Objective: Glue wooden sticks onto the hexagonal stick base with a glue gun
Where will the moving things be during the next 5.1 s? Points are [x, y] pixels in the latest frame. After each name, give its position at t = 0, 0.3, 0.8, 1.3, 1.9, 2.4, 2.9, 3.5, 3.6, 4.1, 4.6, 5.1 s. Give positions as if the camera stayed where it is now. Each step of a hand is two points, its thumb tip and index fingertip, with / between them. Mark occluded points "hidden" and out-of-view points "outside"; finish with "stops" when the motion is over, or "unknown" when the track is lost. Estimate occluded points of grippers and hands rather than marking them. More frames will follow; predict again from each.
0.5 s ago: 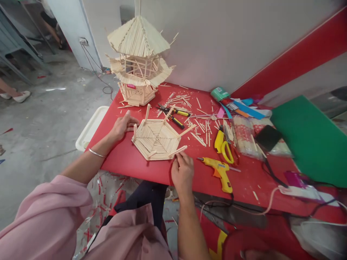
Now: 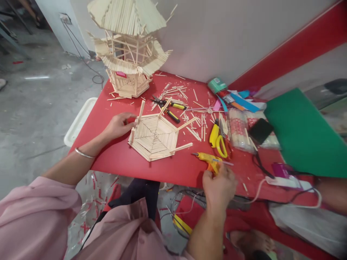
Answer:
yellow hot glue gun: [212, 161] [212, 162] [216, 179] [215, 178] [195, 167] [196, 159] [196, 159] [194, 160] [194, 161] [191, 164] [191, 165] [194, 160]
left hand: [136, 123]/[136, 119] [138, 127]/[140, 114] [139, 134]/[138, 129] [130, 128]/[132, 126] [142, 130]/[141, 127] stops
right hand: [209, 170]/[219, 160] [212, 172]/[215, 168] [206, 191]/[213, 192] [204, 183]/[209, 191] [189, 169]/[199, 172] [193, 164]/[199, 166] [195, 165]/[201, 164] [195, 169]/[200, 167] [196, 170]/[199, 169] [196, 172]/[196, 172] [196, 174]/[196, 175] [196, 168]/[199, 170]

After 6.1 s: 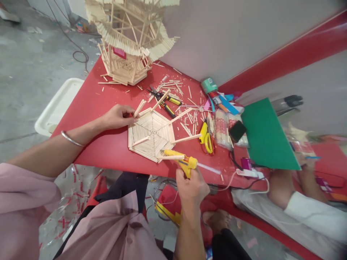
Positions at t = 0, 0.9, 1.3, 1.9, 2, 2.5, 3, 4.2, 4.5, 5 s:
yellow hot glue gun: [184, 160] [186, 160] [186, 158] [185, 160] [186, 159] [186, 158] [189, 157] [188, 153] [187, 153] [185, 157]
left hand: [138, 122]/[138, 120] [138, 122]/[138, 120] [138, 122]/[138, 119] [138, 121]/[138, 119] [138, 121]/[138, 119] [138, 122]/[138, 119] [138, 122]/[138, 119] [134, 117]/[138, 108] [136, 131]/[144, 129] [137, 131]/[143, 134]
right hand: [186, 168]/[185, 171] [188, 168]/[186, 169] [189, 165]/[188, 167] [187, 166]/[187, 168] [188, 166]/[187, 169] [188, 166]/[187, 168] [189, 165]/[188, 168] [188, 161]/[191, 160] [188, 161]/[193, 158] [186, 167]/[187, 168]

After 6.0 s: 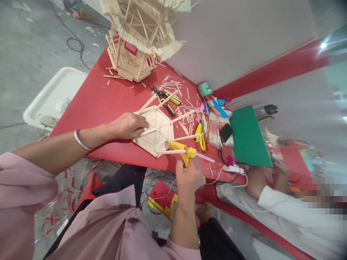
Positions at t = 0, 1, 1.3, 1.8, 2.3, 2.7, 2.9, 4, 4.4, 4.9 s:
yellow hot glue gun: [185, 151] [185, 165] [185, 170] [193, 169] [203, 173] [229, 184] [204, 181] [191, 169] stops
hexagonal stick base with posts: [155, 129] [155, 130] [154, 128] [155, 130] [162, 131] [164, 130] [163, 130] [166, 134] stops
left hand: [143, 127]/[146, 131] [132, 112]/[141, 106] [129, 113]/[137, 113] [131, 112]/[137, 113] [140, 131]/[145, 130] [143, 114]/[146, 107] [146, 120]/[145, 120] [147, 161]/[164, 155] [149, 157]/[161, 157] [149, 156]/[158, 158]

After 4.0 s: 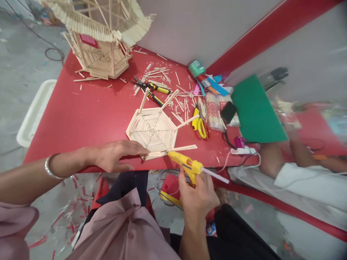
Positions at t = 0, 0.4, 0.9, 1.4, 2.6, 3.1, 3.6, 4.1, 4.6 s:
left hand: [135, 167]/[152, 157] [136, 162]/[149, 159] [136, 161]/[147, 161] [135, 161]/[145, 162] [135, 162]/[143, 163] [135, 161]/[144, 163] [136, 159]/[143, 162] [128, 131]/[131, 120] [134, 146]/[134, 148]
right hand: [186, 166]/[193, 170] [190, 167]/[194, 162] [190, 167]/[194, 162] [185, 170]/[185, 167] [192, 169]/[192, 168] [183, 168]/[193, 171] [186, 170]/[192, 174] [185, 175]/[190, 172] [187, 173]/[189, 173]

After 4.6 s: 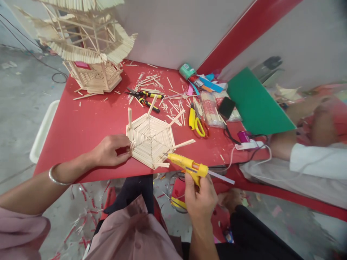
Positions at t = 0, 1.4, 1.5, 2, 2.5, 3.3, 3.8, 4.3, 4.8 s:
yellow hot glue gun: [191, 166] [201, 160] [199, 158] [198, 161] [203, 159] [187, 146] stops
hexagonal stick base with posts: [150, 139] [150, 139] [150, 139] [150, 139] [150, 139] [142, 132] stops
short wooden stick: hidden hidden hidden hidden hidden hidden hidden [170, 107] [186, 140]
left hand: [131, 152]/[132, 154] [133, 157]/[135, 156] [133, 156]/[135, 156] [134, 156]/[134, 157] [133, 155]/[132, 156] [130, 149]/[125, 149] [129, 146]/[126, 148] [129, 146]/[127, 149] [126, 145]/[124, 143]
right hand: [186, 174]/[189, 174] [191, 166]/[200, 168] [193, 167]/[198, 167] [193, 169]/[197, 169] [202, 169]/[202, 174] [199, 134]/[193, 135] [169, 105]/[167, 105] [170, 108]/[171, 106] [189, 140]/[189, 140]

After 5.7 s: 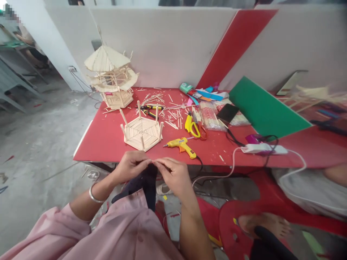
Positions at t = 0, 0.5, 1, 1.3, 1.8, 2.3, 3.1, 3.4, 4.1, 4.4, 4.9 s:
short wooden stick: [152, 161] [147, 160] [149, 154] [156, 142] stops
left hand: [151, 159]/[148, 168] [143, 158]/[145, 162] [133, 148]/[137, 151] [143, 135]/[146, 135] [152, 142]/[153, 144] [151, 140]/[151, 142] stops
right hand: [156, 161]/[151, 162] [153, 161]/[146, 159] [160, 156]/[152, 151] [165, 146]/[159, 141] [162, 143]/[155, 139] [158, 144]/[156, 143] [159, 140]/[160, 142] [159, 140]/[161, 143] [159, 140]/[161, 143] [158, 139]/[158, 141] [160, 145]/[158, 138]

